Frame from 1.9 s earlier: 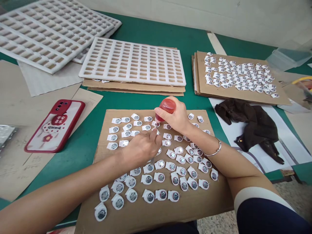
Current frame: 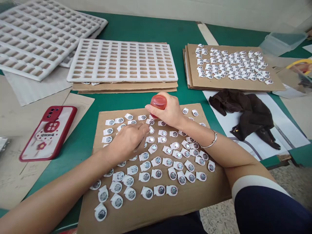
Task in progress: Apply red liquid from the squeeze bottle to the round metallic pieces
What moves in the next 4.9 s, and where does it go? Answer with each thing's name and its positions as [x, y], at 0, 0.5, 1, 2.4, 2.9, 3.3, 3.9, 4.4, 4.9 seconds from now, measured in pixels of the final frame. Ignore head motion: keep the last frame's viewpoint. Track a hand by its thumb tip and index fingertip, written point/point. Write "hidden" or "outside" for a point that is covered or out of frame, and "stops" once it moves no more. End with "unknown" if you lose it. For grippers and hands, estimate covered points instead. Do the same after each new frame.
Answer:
red squeeze bottle: [157, 105] [157, 105] [177, 110] [171, 118] [171, 119] [170, 119] [170, 118] [169, 118] [168, 119]
metal tweezers: [140, 141] [140, 134] [136, 124] stops
left hand: [144, 135]/[147, 136] [145, 130]/[147, 132] [145, 125]/[144, 127] stops
right hand: [146, 107]/[155, 104] [144, 105]/[154, 102] [167, 113]/[171, 101] [162, 121]/[166, 115] [162, 122]/[165, 116] [161, 122]/[164, 116] stops

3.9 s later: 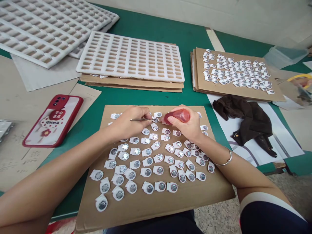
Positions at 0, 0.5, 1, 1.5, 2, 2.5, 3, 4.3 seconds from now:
red squeeze bottle: [177, 116] [176, 116] [175, 117] [174, 118] [195, 99] [198, 72] [196, 76] [166, 99]
metal tweezers: [141, 120] [141, 119] [141, 119] [142, 119] [137, 109] [148, 110] [148, 112] [160, 135]
left hand: [152, 121]/[150, 123] [151, 121]/[150, 123] [152, 121]/[150, 123] [152, 121]/[150, 123] [153, 114]/[148, 114] [158, 112]/[157, 113] [156, 114]/[157, 115] [155, 128]/[159, 129]
right hand: [168, 119]/[172, 113] [167, 119]/[170, 114] [167, 119]/[170, 113] [166, 120]/[169, 114] [208, 85]/[191, 91] [207, 54]/[189, 72] [203, 60]/[193, 76] [155, 100]/[162, 101]

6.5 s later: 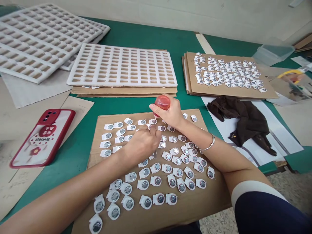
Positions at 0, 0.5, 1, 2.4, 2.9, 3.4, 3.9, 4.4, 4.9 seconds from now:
red squeeze bottle: [161, 105] [161, 105] [176, 97] [173, 115] [172, 118] [172, 118] [173, 116] [179, 114] [174, 115]
metal tweezers: [156, 142] [154, 141] [142, 123] [142, 127] stops
left hand: [151, 136]/[154, 137] [148, 137]/[153, 138] [149, 124]/[149, 128] stops
right hand: [150, 106]/[158, 105] [148, 109]/[156, 106] [166, 93]/[169, 97] [164, 116]/[167, 112] [162, 120]/[166, 115] [162, 120]/[166, 115] [163, 118]/[167, 115] [172, 111]/[173, 111] [165, 115]/[167, 113]

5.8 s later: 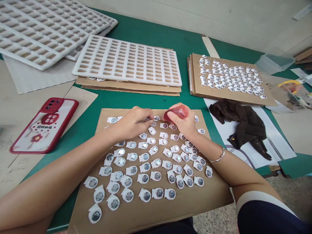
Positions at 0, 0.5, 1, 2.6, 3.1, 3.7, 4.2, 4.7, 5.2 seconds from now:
red squeeze bottle: [176, 113] [175, 114] [175, 114] [225, 122] [228, 118] [227, 91] [181, 83] stops
metal tweezers: [145, 121] [145, 120] [144, 120] [54, 149] [63, 145] [110, 116] [140, 120] stops
cardboard sheet with rows of round metallic pieces: [154, 160] [154, 160] [154, 160] [155, 159] [158, 156] [161, 154] stops
left hand: [153, 121]/[153, 124] [153, 120]/[152, 124] [153, 120]/[153, 123] [82, 141]/[80, 139] [90, 138]/[87, 136] [134, 118]/[132, 115] [151, 118]/[150, 120] stops
right hand: [168, 114]/[170, 111] [167, 115]/[169, 111] [166, 116]/[169, 111] [233, 113]/[227, 116] [237, 108]/[227, 112] [239, 79]/[230, 82] [181, 71]/[176, 80] [185, 69]/[181, 82] [182, 72]/[175, 76]

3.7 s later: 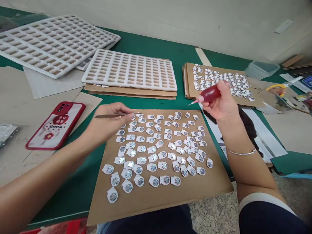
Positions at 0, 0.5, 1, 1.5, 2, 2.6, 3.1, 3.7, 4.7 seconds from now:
red squeeze bottle: [212, 94] [173, 88] [175, 87] [174, 89] [163, 97] [159, 102] stops
metal tweezers: [115, 115] [139, 120] [140, 120] [141, 121] [148, 127] [151, 127] stops
left hand: [135, 117]/[132, 115] [149, 118]/[148, 119] [150, 118]/[149, 120] [150, 118]/[149, 119] [148, 124]/[150, 127] [149, 127]/[150, 130] stops
right hand: [219, 83]/[214, 86] [172, 78]/[169, 85] [175, 76]/[174, 87] [173, 79]/[169, 82] [157, 94]/[159, 98] [150, 104]/[156, 105] stops

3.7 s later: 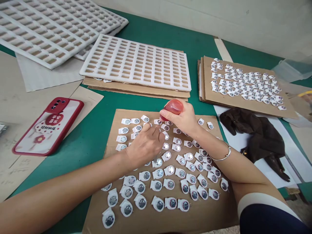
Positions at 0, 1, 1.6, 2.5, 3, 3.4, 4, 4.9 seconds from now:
red squeeze bottle: [172, 109] [173, 108] [173, 107] [174, 107] [174, 108] [175, 110] [194, 94] [185, 115]
metal tweezers: [159, 135] [159, 135] [158, 135] [158, 134] [157, 134] [157, 133] [150, 126] [149, 124]
left hand: [157, 137]/[158, 139] [157, 136]/[158, 140] [156, 136]/[158, 139] [156, 136]/[158, 139] [157, 136]/[158, 139] [156, 135]/[157, 138] [157, 126]/[158, 128] [156, 125]/[157, 126]
right hand: [161, 112]/[165, 111] [162, 110]/[166, 108] [162, 110]/[167, 108] [163, 110]/[169, 107] [162, 112]/[169, 108] [161, 115]/[169, 110] [188, 92]/[185, 86] [176, 117]/[178, 112]

